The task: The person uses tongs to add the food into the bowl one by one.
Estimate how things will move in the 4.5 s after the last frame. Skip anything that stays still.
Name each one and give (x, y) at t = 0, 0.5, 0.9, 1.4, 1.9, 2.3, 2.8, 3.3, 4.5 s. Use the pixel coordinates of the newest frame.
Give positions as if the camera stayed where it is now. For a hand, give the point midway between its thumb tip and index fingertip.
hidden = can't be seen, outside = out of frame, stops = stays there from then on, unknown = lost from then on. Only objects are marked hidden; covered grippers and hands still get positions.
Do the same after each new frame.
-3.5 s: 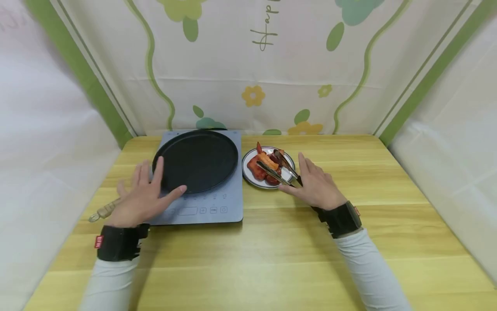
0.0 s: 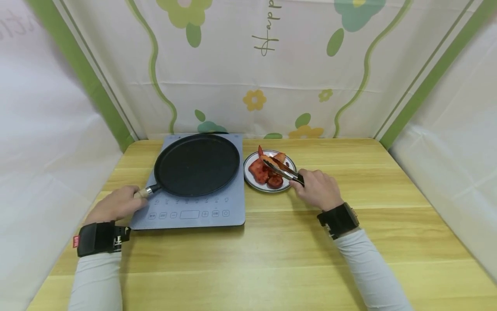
metal tongs with black grips: (287, 173) (288, 171) (288, 171) (286, 167) (279, 165) (270, 164) (257, 168) (248, 169) (240, 175)
orange salmon slice: (270, 162) (270, 161) (269, 160) (266, 155) (258, 151) (247, 149) (234, 155) (222, 157) (217, 170)
right hand: (297, 184) (298, 184) (298, 183) (294, 179) (287, 175) (278, 175) (269, 180) (257, 179) (250, 185)

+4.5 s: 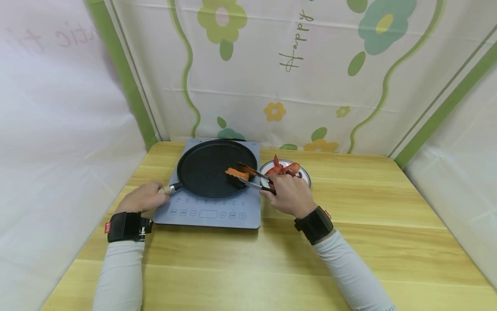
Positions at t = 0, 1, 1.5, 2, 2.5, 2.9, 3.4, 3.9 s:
metal tongs with black grips: (259, 181) (271, 180) (283, 183) (295, 190) (304, 196) (308, 198) stops
right hand: (267, 191) (282, 189) (293, 195) (306, 205) (317, 212) (321, 213) stops

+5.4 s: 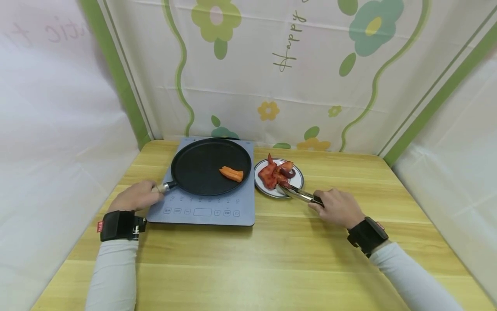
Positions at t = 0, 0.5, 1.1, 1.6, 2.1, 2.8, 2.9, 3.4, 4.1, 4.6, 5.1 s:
metal tongs with black grips: (304, 194) (304, 195) (304, 195) (300, 190) (293, 188) (279, 185) (275, 184) (260, 181) (243, 183) (239, 182) (235, 184)
round red-brown mushroom: (283, 184) (283, 184) (284, 183) (280, 180) (273, 176) (257, 172) (254, 172) (240, 171) (224, 176) (222, 177) (220, 184)
right hand: (314, 207) (315, 209) (315, 209) (312, 204) (305, 202) (288, 199) (286, 198) (272, 195) (256, 195) (252, 192) (247, 193)

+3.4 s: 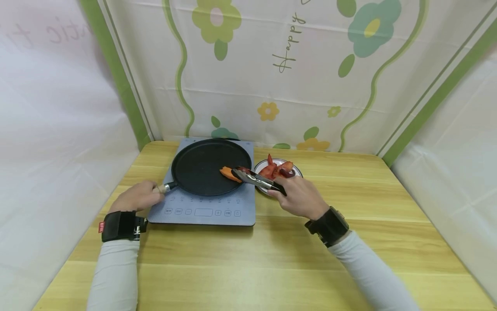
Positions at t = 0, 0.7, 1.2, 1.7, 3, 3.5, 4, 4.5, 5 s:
metal tongs with black grips: (261, 181) (244, 183) (240, 182) (236, 184) (256, 192) (265, 195) (277, 197) (285, 197) (294, 194)
round red-brown mushroom: (241, 171) (225, 176) (223, 178) (221, 185) stops
right hand: (273, 194) (256, 194) (253, 192) (248, 193) (268, 203) (279, 208) (288, 209) (295, 205) (304, 205)

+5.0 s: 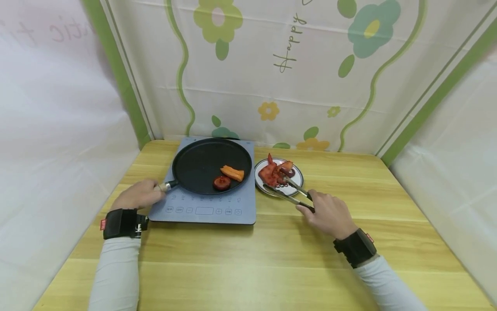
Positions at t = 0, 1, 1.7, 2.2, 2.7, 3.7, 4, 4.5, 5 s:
metal tongs with black grips: (294, 193) (305, 182) (307, 181) (306, 181) (302, 184) (302, 184) (303, 183) (302, 181) (299, 176)
right hand: (305, 204) (317, 197) (319, 195) (317, 193) (315, 197) (313, 200) (313, 198) (312, 196) (311, 193)

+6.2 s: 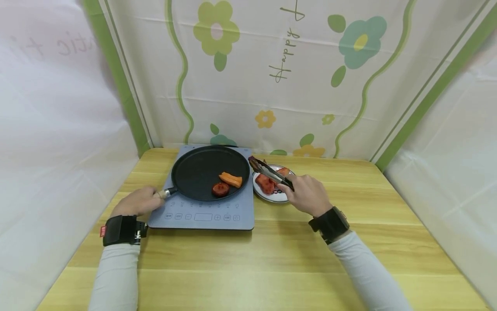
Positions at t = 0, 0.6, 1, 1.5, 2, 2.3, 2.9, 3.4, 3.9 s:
metal tongs with black grips: (274, 175) (261, 172) (257, 170) (253, 172) (257, 171) (265, 172) (283, 181) (295, 186) (299, 193)
dark red curved octopus tentacle: (256, 163) (244, 162) (241, 162) (238, 167) stops
right hand: (284, 189) (270, 183) (267, 182) (266, 180) (271, 181) (275, 185) (295, 193) (309, 202) (311, 202)

